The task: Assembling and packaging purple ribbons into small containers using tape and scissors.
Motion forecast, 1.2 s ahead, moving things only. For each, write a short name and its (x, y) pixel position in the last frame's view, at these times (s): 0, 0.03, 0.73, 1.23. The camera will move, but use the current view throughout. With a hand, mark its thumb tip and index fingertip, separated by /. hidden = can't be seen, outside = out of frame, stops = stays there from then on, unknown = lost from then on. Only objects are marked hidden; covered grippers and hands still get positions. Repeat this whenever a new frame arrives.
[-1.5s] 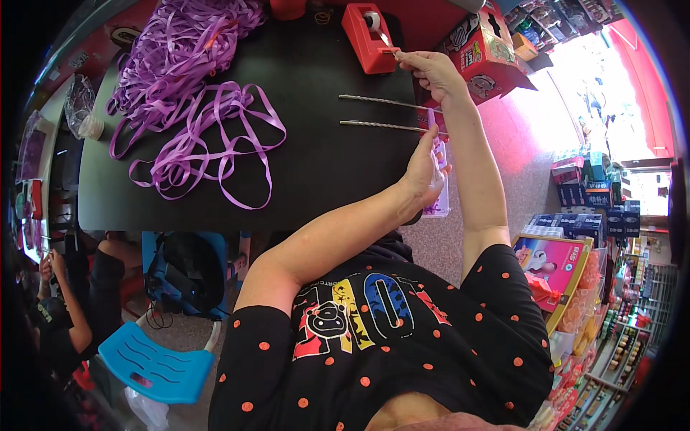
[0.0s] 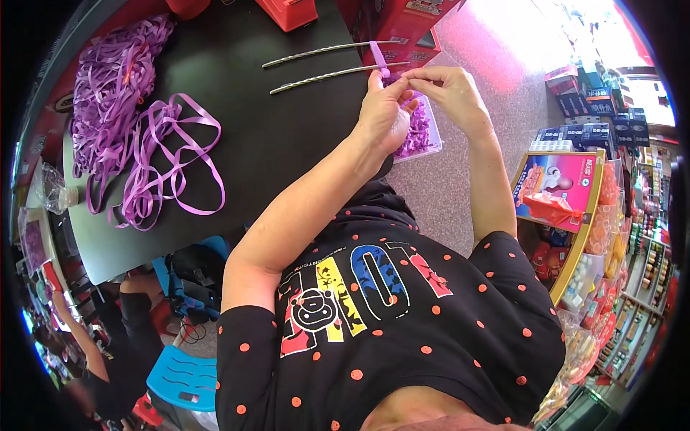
small piece of clear tape: (402, 75) (402, 76) (409, 76) (401, 45)
right hand: (414, 83)/(409, 75) (413, 83)/(409, 76) (415, 89)/(415, 86) (409, 48)/(405, 47)

